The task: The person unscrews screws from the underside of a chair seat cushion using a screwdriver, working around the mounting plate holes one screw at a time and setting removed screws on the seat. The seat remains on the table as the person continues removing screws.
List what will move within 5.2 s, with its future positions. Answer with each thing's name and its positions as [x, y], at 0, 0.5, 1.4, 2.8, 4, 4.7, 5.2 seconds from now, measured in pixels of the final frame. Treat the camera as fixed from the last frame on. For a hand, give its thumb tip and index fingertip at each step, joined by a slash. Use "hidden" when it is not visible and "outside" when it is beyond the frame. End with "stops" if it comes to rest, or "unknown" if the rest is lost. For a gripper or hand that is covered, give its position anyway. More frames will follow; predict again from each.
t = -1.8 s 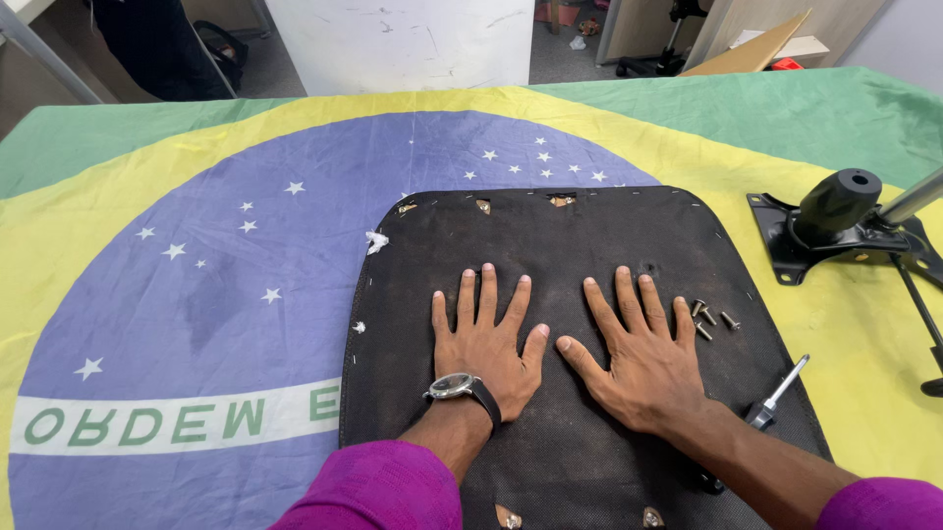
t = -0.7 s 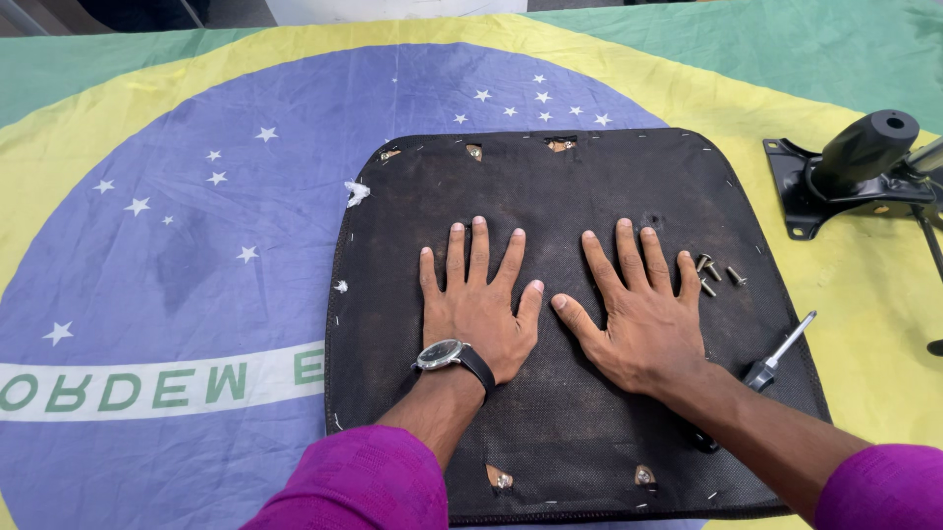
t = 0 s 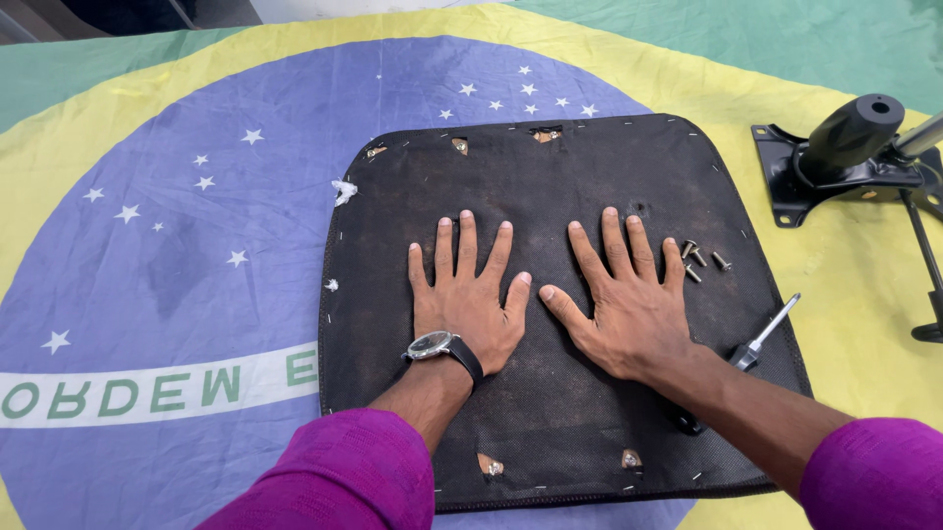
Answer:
left hand: [522, 279]/[502, 224] [523, 277]/[496, 226] [507, 272]/[480, 215] [487, 300]/[466, 251] stops
right hand: [548, 296]/[578, 226] [548, 299]/[579, 230] [575, 285]/[588, 221] [576, 290]/[594, 225] [578, 289]/[595, 225] [578, 289]/[595, 225] [596, 289]/[601, 244]

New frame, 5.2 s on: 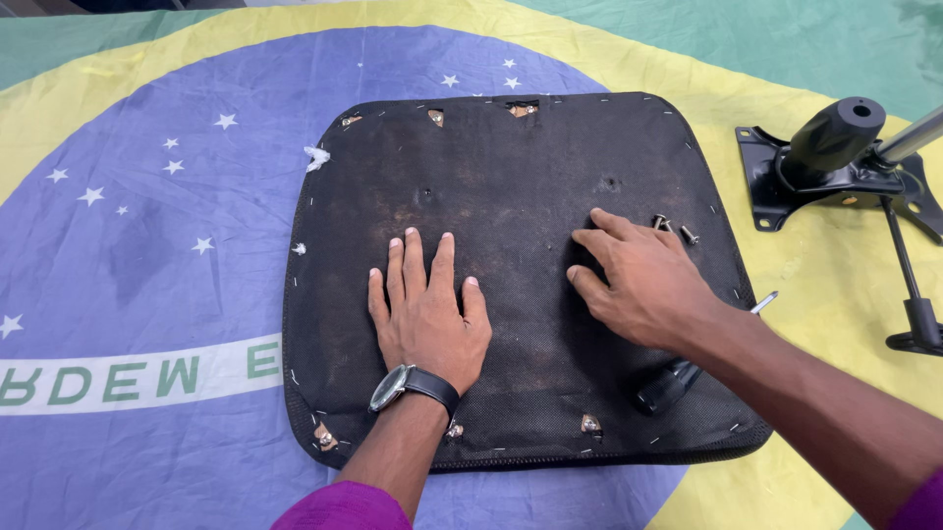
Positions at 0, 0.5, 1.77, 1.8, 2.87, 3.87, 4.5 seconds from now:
black-handled screwdriver: [701, 359] [701, 359] [624, 295] [625, 295] [730, 280] [758, 272] [758, 283]
right hand: [575, 275]/[582, 231] [645, 309]/[718, 297] [614, 305]/[632, 263] [615, 306]/[634, 266] [709, 288]/[747, 261] [751, 290]/[765, 262] [756, 290]/[757, 272]

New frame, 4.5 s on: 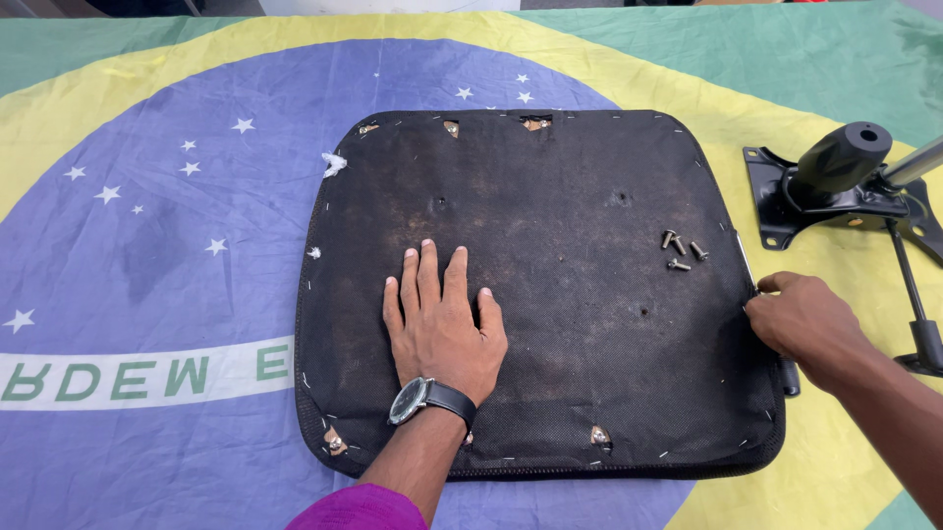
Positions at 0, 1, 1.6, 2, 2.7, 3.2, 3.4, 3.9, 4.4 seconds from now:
black-handled screwdriver: [765, 305] [782, 369] [783, 371] [780, 364] [784, 328] [720, 282] [661, 284] [638, 287] [638, 285]
right hand: [759, 311]/[761, 293] [756, 313]/[755, 306] [758, 312]/[760, 298] [766, 310]/[759, 320] [768, 320]/[765, 332] [690, 291]/[701, 297] [657, 307]/[668, 302] [633, 305]/[657, 281] [634, 300]/[657, 277]

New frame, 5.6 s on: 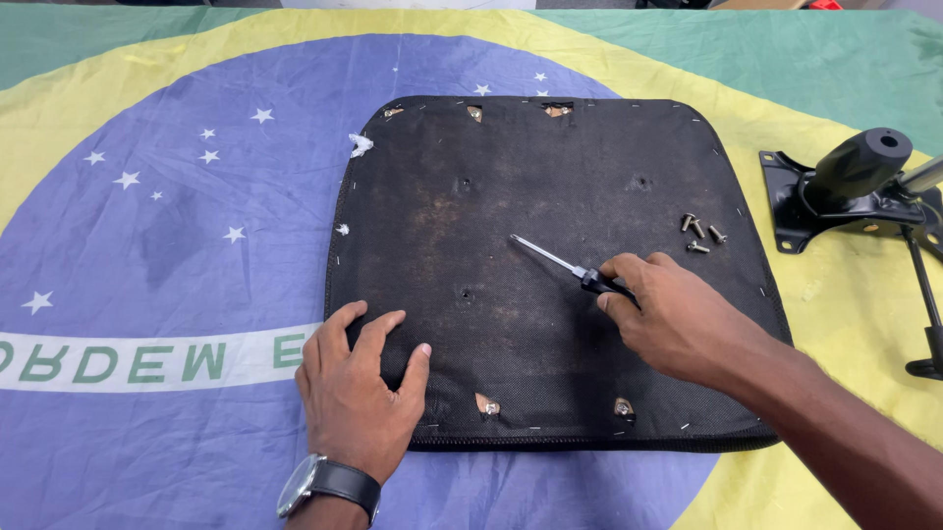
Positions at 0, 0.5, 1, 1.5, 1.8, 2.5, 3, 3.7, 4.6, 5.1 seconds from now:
black-handled screwdriver: [597, 283] [558, 279] [530, 270] [483, 290] [439, 345] [414, 348] [372, 341] [359, 333] [340, 340] [280, 396]
left hand: [425, 356]/[397, 314] [403, 410]/[330, 372] [375, 417]/[352, 408] [367, 416]/[349, 402] [371, 417]/[350, 400] [385, 418]/[347, 403] [374, 412]/[352, 395] [373, 416]/[351, 397] [368, 414]/[346, 402] [373, 432]/[346, 412]
right hand: [600, 300]/[609, 279] [565, 287]/[584, 264] [543, 280]/[553, 245] [492, 262]/[501, 251] [437, 323]/[454, 313] [411, 335]/[429, 312] [363, 371]/[348, 319] [322, 358]/[392, 327] [313, 369]/[365, 333] [261, 444]/[300, 387]

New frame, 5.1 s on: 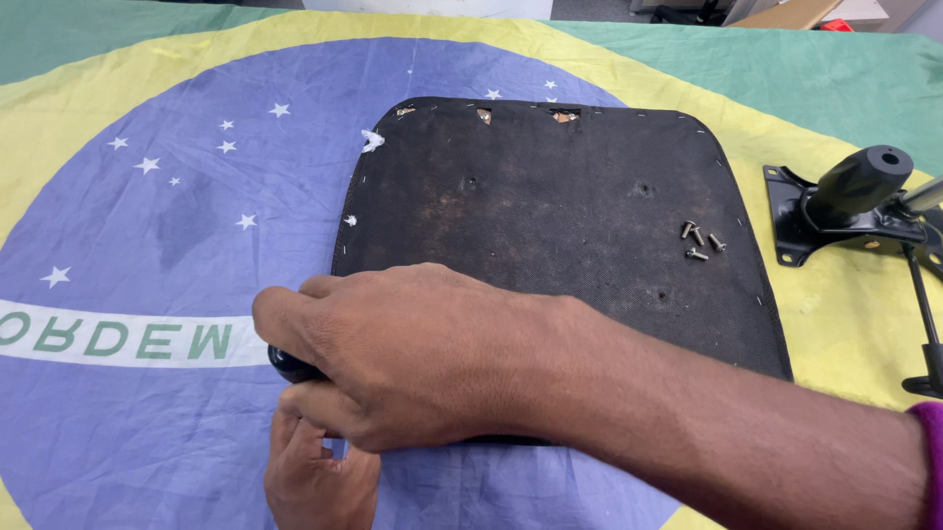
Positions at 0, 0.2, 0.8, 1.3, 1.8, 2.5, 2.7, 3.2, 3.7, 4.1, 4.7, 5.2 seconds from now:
black-handled screwdriver: [295, 365] [273, 348] [241, 369] [346, 314] [332, 312] [339, 306] [335, 306] [335, 316] [336, 310] [339, 319] [339, 326] [330, 307]
left hand: [376, 420]/[351, 398] [383, 416]/[354, 375] [363, 415]/[348, 393] [364, 391]/[352, 373] [322, 337]/[323, 318] [341, 341]/[331, 332] [342, 340]/[329, 328] [356, 352]/[334, 331] [344, 348]/[333, 329] [353, 355]/[330, 340] [354, 353]/[332, 340] [344, 346]/[330, 331]
right hand: [275, 408]/[314, 359] [223, 400]/[318, 365] [245, 417]/[273, 368] [290, 290]/[335, 247] [309, 298]/[277, 247] [322, 264]/[293, 204] [320, 251]/[290, 220] [276, 278]/[273, 253] [296, 264]/[278, 223] [300, 286]/[275, 244] [299, 292]/[281, 256] [316, 258]/[287, 227]

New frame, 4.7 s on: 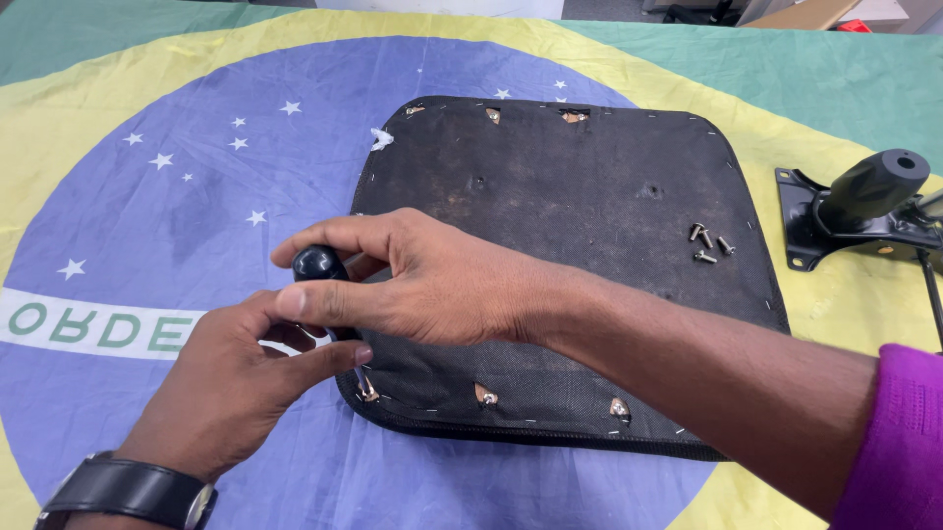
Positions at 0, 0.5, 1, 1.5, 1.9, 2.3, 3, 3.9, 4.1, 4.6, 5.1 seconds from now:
black-handled screwdriver: [342, 328] [333, 309] [337, 310] [329, 307] [337, 311] [333, 308] [337, 304] [338, 308] [342, 311] [338, 318] [332, 311]
left hand: [358, 354]/[337, 341] [348, 348]/[334, 332] [355, 348]/[343, 316] [355, 338]/[324, 324] [349, 345]/[334, 321] [349, 342]/[337, 323] [348, 338]/[341, 313] [350, 339]/[331, 319] [350, 341]/[343, 311] [365, 344]/[335, 335] [354, 344]/[339, 323]
right hand: [301, 297]/[284, 259] [318, 263]/[290, 230] [319, 270]/[299, 233] [326, 248]/[302, 233] [310, 274]/[296, 240] [344, 250]/[305, 216] [321, 253]/[295, 221] [316, 266]/[300, 243] [315, 273]/[302, 240] [305, 287]/[297, 245] [327, 270]/[290, 230]

